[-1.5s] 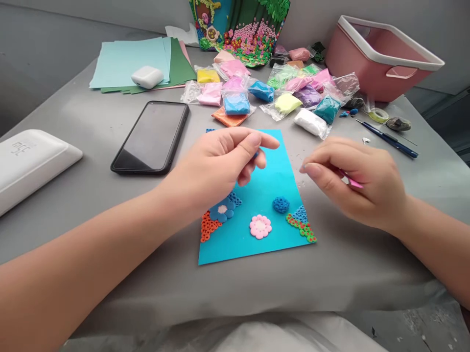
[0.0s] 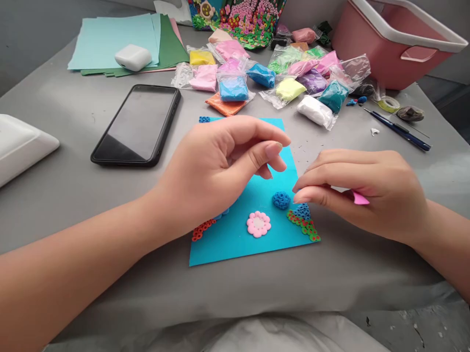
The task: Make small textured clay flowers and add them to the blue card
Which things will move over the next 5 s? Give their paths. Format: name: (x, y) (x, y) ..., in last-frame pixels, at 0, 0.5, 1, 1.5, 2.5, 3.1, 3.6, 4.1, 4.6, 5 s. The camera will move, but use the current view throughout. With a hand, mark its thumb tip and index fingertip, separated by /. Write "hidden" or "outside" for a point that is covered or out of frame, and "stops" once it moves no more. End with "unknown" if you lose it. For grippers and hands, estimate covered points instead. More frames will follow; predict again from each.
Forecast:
pink sculpting tool: (358, 198) (344, 202) (365, 195) (344, 164) (333, 188) (368, 175) (349, 183) (346, 185) (397, 172) (386, 216)
small smooth blue clay lump: hidden hidden (255, 151) (268, 164) (266, 163) (268, 167) (269, 168) (269, 169) hidden hidden
left hand: (283, 144)/(289, 151) (286, 142)/(283, 157) (287, 168)/(262, 168) (276, 207)/(270, 185) (278, 205)/(266, 182) (278, 203)/(267, 184) (276, 204)/(269, 184) (276, 204)/(268, 185) (287, 150)/(284, 172) (313, 183)/(303, 148)
right hand: (291, 197)/(298, 204) (290, 199)/(277, 203) (302, 190)/(279, 188) (306, 176)/(296, 175) (291, 200)/(287, 201) (403, 150)/(323, 195) (353, 169)/(314, 205) (341, 182)/(317, 211) (323, 148)/(310, 154) (298, 182)/(287, 177)

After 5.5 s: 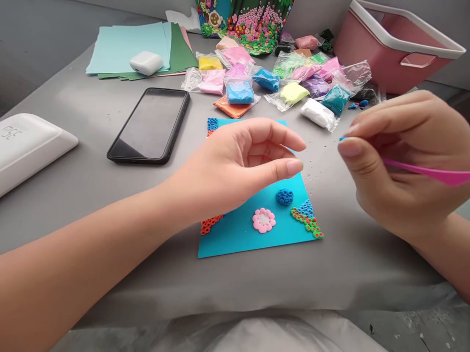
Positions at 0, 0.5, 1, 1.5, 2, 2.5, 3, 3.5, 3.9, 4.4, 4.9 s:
pink sculpting tool: (419, 170) (389, 201) (404, 207) (442, 200) (392, 202) (364, 195) (354, 212) (341, 213) (341, 212) (349, 210) (367, 187)
left hand: (310, 165)/(297, 155) (318, 179)/(301, 153) (323, 178)/(310, 151) (323, 181)/(335, 169) (303, 150)/(292, 145) (284, 139)/(290, 134) (290, 132)/(288, 137) (289, 135)/(286, 139) (290, 137)/(287, 141) (293, 146)/(283, 143) (318, 132)/(280, 168)
right hand: (332, 143)/(336, 155) (317, 171)/(306, 178) (320, 171)/(312, 171) (365, 153)/(335, 170) (303, 189)/(312, 191) (301, 181)/(312, 187) (293, 197)/(296, 198) (292, 198)/(281, 202) (295, 200)/(282, 198) (300, 196)/(295, 205) (414, 169)/(328, 197)

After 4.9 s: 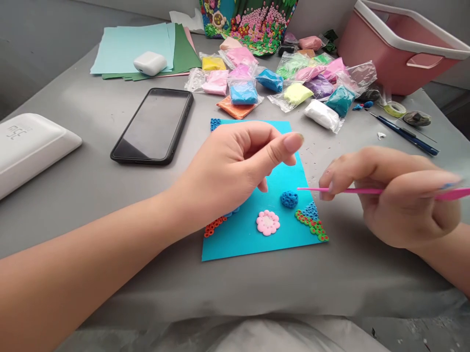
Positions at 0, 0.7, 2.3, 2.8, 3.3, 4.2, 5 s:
pink sculpting tool: (378, 192) (366, 197) (398, 184) (409, 197) (429, 226) (406, 193) (388, 207)
left hand: (327, 134)/(286, 171) (280, 111)/(282, 149) (288, 208)/(290, 176) (306, 149)/(303, 174) (340, 190)/(323, 146) (293, 123)/(299, 146) (293, 198)/(283, 178)
right hand: (434, 174)/(335, 200) (376, 183)/(331, 214) (367, 163)/(345, 193) (333, 168)/(316, 170) (319, 186)/(307, 196) (334, 160)/(328, 165) (309, 203)/(310, 206)

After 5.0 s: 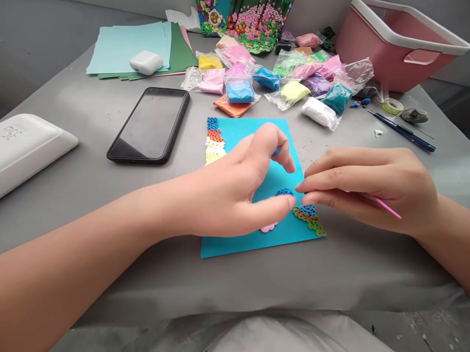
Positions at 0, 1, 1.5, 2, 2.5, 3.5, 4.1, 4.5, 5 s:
pink sculpting tool: (380, 202) (352, 201) (378, 180) (367, 195) (365, 195) hidden (412, 227) (402, 221) (387, 194)
small smooth blue clay lump: (276, 152) (277, 156) (280, 157) (280, 157) (281, 159) (274, 142) (298, 163) (317, 180) hidden
left hand: (288, 195)/(277, 175) (280, 200)/(278, 173) (282, 200)/(277, 177) (278, 198)/(281, 177) (280, 198)/(280, 177) (297, 160)/(283, 166) (327, 187)/(307, 159) (331, 196)/(290, 160) (320, 141)/(295, 146)
right hand: (304, 200)/(304, 203) (292, 202)/(294, 200) (407, 142)/(319, 189) (355, 192)/(327, 213) (345, 194)/(323, 214) unknown

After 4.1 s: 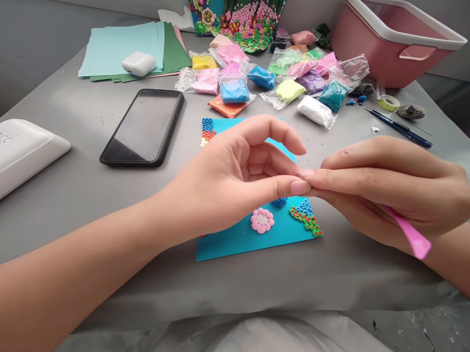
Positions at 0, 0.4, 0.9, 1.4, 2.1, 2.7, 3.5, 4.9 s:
pink sculpting tool: (405, 227) (395, 222) (381, 194) (348, 226) (321, 216) (324, 162) (284, 102) (355, 217)
textured blue clay flower: (279, 201) (279, 201) (279, 201) (275, 199) (272, 202) (280, 196) (280, 196) (280, 192)
small smooth blue clay lump: (291, 164) (310, 181) hidden hidden hidden hidden hidden (271, 150)
left hand: (321, 188)/(300, 160) (324, 197)/(282, 161) (313, 142)/(289, 146) (299, 137)/(276, 151) (278, 164)/(283, 173) (267, 130)/(268, 135) (234, 92)/(250, 100) (286, 198)/(270, 168)
right hand: (306, 180)/(299, 191) (305, 182)/(293, 192) (305, 176)/(311, 182) (286, 206)/(281, 208) (282, 201)/(272, 209) (297, 150)/(279, 151) (275, 110)/(267, 113) (294, 195)/(283, 206)

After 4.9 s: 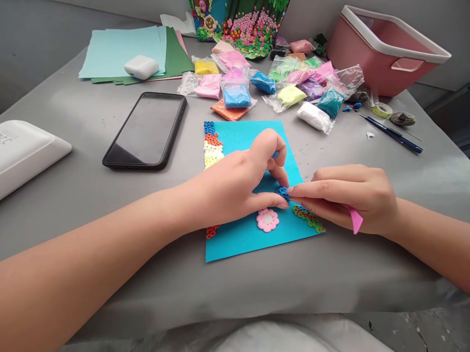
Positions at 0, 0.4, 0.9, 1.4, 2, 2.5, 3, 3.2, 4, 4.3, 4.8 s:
pink sculpting tool: (355, 218) (352, 218) (373, 200) (356, 203) (349, 202) (374, 190) (373, 187) (400, 188) (385, 206) (392, 201) (387, 183)
left hand: (289, 201)/(274, 172) (288, 203)/(276, 173) (286, 202)/(275, 176) (285, 200)/(275, 178) (284, 200)/(277, 177) (280, 202)/(275, 174) (287, 201)/(274, 175) (290, 148)/(280, 168) (323, 180)/(301, 144) (313, 180)/(308, 146) (314, 147)/(282, 161)
right hand: (297, 198)/(287, 209) (297, 199)/(289, 211) (443, 193)/(332, 206) (367, 199)/(326, 218) (341, 201)/(319, 218) (429, 155)/(331, 195) (424, 153)/(335, 193) (361, 151)/(332, 162) (302, 191)/(294, 189) (309, 184)/(297, 195) (316, 168)/(321, 171)

